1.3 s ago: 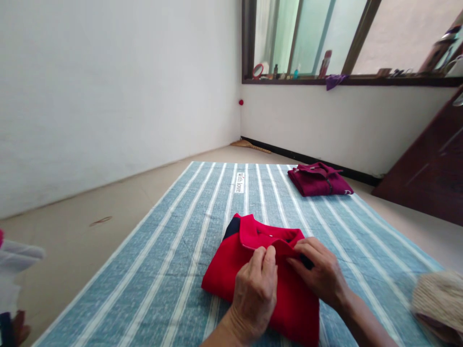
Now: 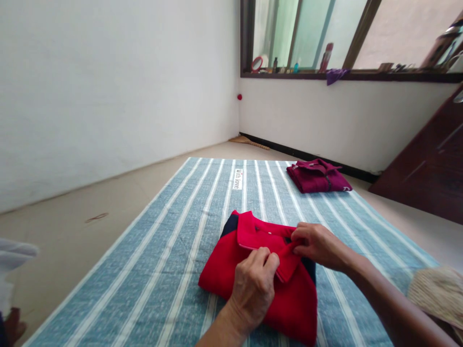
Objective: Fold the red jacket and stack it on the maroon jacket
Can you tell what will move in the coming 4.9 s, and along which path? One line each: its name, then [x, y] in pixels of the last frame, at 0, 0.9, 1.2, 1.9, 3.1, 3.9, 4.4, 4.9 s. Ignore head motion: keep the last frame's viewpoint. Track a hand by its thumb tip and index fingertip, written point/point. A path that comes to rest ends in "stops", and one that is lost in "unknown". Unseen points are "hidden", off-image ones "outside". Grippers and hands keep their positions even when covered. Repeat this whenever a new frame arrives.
red jacket with navy shoulders: [262, 273] [262, 273] [262, 274] [262, 277] [259, 267] [257, 266] [258, 264] [261, 242]
left hand: [269, 262]/[276, 269] [264, 269]/[264, 257] [244, 261]/[254, 252] [241, 255]/[253, 247] [226, 228]/[219, 225] [237, 226]/[231, 239] [236, 226]/[235, 229] [230, 221]/[225, 215]
right hand: [298, 248]/[298, 251] [279, 263]/[277, 253] [277, 265]/[276, 255] [280, 266]/[279, 255] [290, 263]/[311, 239] [288, 258]/[302, 239] [289, 257]/[303, 236] [284, 229]/[299, 202]

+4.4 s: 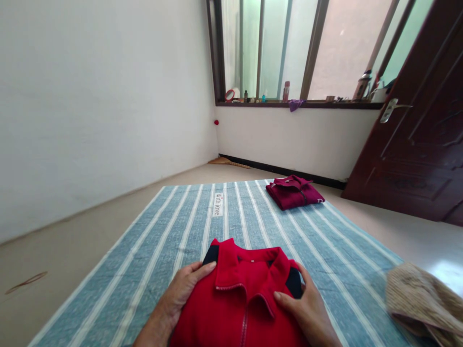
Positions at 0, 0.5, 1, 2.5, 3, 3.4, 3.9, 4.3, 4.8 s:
red jacket with navy shoulders: [246, 307] [247, 277] [247, 279] [243, 271] [243, 269] [243, 269] [244, 274] [247, 278] [246, 282]
left hand: [219, 264]/[218, 267] [212, 258]/[207, 252] [212, 259]/[203, 256] [255, 254]/[254, 240] [255, 255]/[257, 245] [255, 256]/[258, 249] [251, 262]/[258, 253] [251, 266]/[259, 256] [253, 268]/[260, 257]
right hand: [278, 290]/[289, 261] [269, 257]/[282, 224] [265, 258]/[271, 232] [267, 252]/[275, 224] [266, 252]/[275, 224] [268, 251]/[275, 224] [266, 254]/[272, 230] [266, 254]/[271, 232] [252, 238]/[248, 231]

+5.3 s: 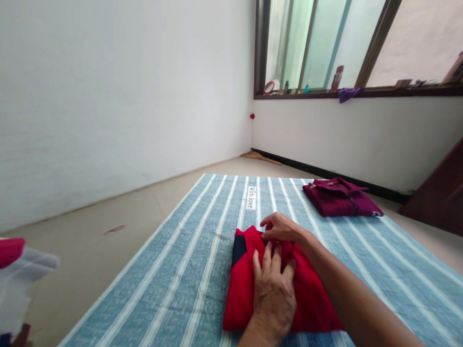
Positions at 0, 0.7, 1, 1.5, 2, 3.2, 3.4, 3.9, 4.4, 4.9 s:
right hand: [265, 237]/[260, 229] [265, 237]/[260, 235] [259, 236]/[256, 233] [263, 235]/[260, 238] [260, 234]/[252, 232] [266, 240]/[263, 237] [265, 239]/[263, 238] [280, 238]/[280, 237] [287, 237]/[287, 237] [293, 235]/[292, 234]

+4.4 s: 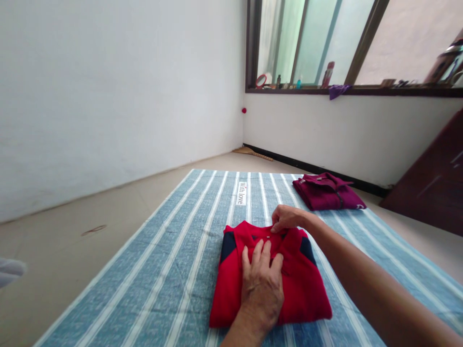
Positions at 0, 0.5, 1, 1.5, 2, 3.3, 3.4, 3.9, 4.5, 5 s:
right hand: [275, 233]/[276, 233] [281, 231]/[281, 230] [284, 226]/[282, 227] [300, 232]/[299, 224] [296, 240]/[298, 230] [286, 252]/[280, 251] [286, 251]/[280, 252] [286, 251]/[280, 253] [285, 250]/[280, 253] [283, 252]/[281, 250]

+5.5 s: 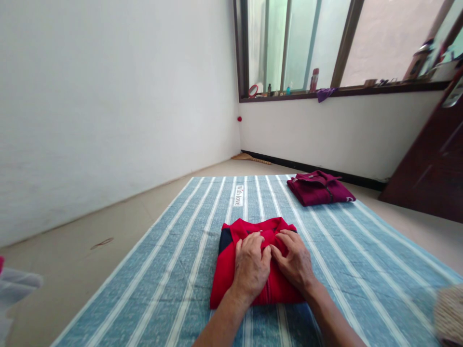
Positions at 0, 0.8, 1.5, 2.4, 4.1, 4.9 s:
left hand: [264, 247]/[266, 240] [262, 253]/[269, 249] [266, 248]/[271, 248] [274, 240]/[273, 240] [283, 224]/[280, 214] [283, 222]/[275, 198]
right hand: [273, 245]/[273, 238] [274, 249]/[274, 236] [273, 251]/[275, 241] [275, 249]/[279, 250] [271, 249]/[285, 220] [270, 248]/[287, 219]

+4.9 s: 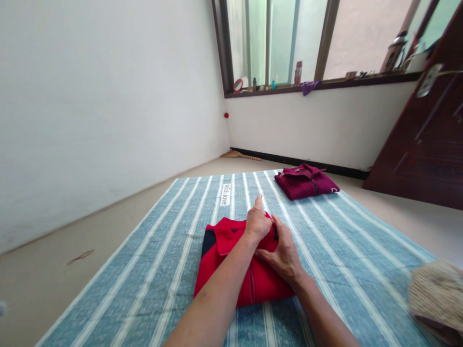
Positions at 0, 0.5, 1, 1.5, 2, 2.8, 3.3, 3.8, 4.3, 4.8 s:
left hand: [269, 220]/[261, 196] [267, 220]/[264, 196] [268, 219]/[268, 199] [232, 249]/[242, 242] [235, 252]/[246, 252] [239, 255]/[241, 255] [240, 256]/[241, 255] [246, 254]/[249, 245] [232, 259]/[236, 232] [231, 257]/[234, 253]
right hand: [255, 249]/[272, 217] [256, 249]/[269, 218] [255, 249]/[269, 218] [256, 250]/[267, 220] [256, 250]/[265, 223] [256, 250]/[264, 226] stops

